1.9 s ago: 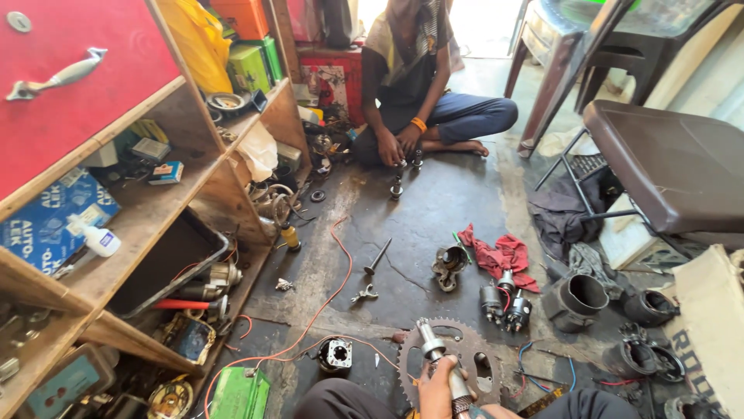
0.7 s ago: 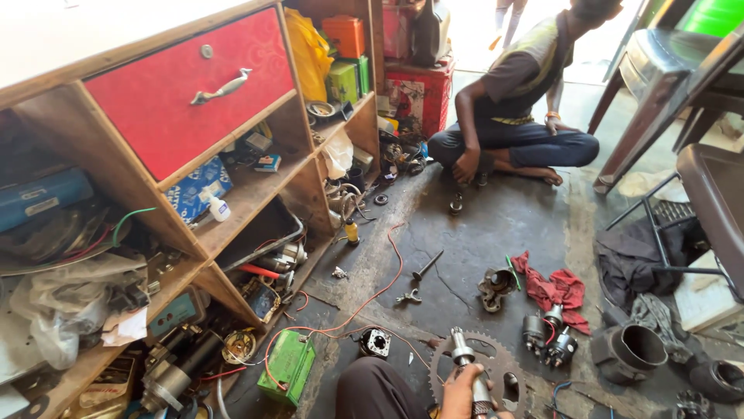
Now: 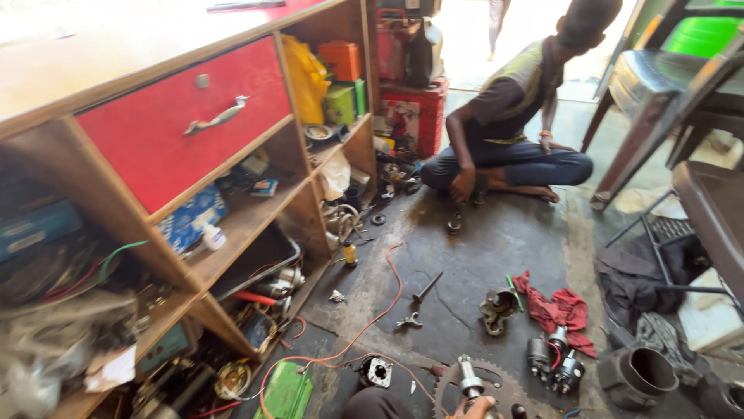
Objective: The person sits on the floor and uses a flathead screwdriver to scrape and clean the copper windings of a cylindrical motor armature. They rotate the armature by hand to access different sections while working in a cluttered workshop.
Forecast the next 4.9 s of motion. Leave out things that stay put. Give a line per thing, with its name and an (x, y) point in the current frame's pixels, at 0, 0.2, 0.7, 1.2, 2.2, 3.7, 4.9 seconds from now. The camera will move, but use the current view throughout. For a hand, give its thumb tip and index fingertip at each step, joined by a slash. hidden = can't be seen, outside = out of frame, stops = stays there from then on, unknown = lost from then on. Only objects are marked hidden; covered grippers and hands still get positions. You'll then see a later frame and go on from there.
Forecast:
cylindrical metal motor armature: (479, 404) (478, 403) (476, 403) (475, 407) (478, 418) outside outside
left hand: (502, 362)/(490, 351) (504, 362)/(491, 349) (507, 373)/(493, 352) (500, 381)/(485, 354) (489, 392)/(484, 389) (489, 408)/(486, 403) (488, 407)/(483, 401)
right hand: (452, 374)/(450, 370) (459, 380)/(457, 375) (484, 396)/(480, 389) (500, 415)/(496, 405) outside outside outside

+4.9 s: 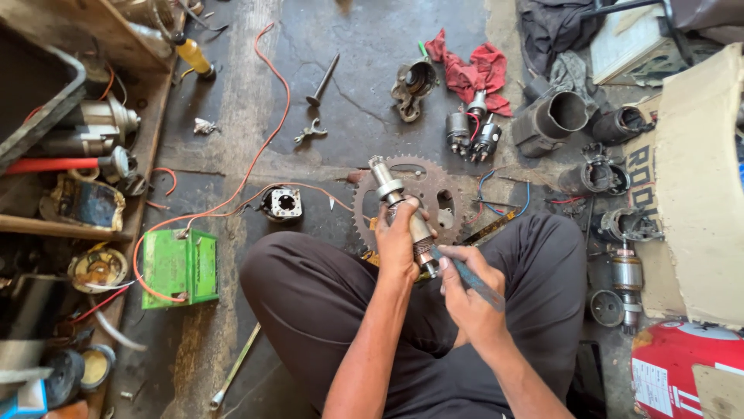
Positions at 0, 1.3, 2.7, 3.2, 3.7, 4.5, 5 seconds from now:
flat blue-grey scraper blade: (472, 280) (481, 287) (466, 285) (468, 292) (463, 290) (460, 330) (470, 295)
left hand: (412, 202)/(406, 196) (409, 205)/(413, 202) (410, 202)/(407, 196) (409, 203)/(407, 201) (408, 202)/(407, 200) (394, 200)/(403, 195) (393, 207)/(403, 200)
right hand: (441, 260)/(442, 249) (451, 272)/(451, 260) (441, 266)/(443, 257) (440, 269)/(443, 258) (437, 266)/(443, 257) (434, 312)/(433, 300) (438, 273)/(442, 260)

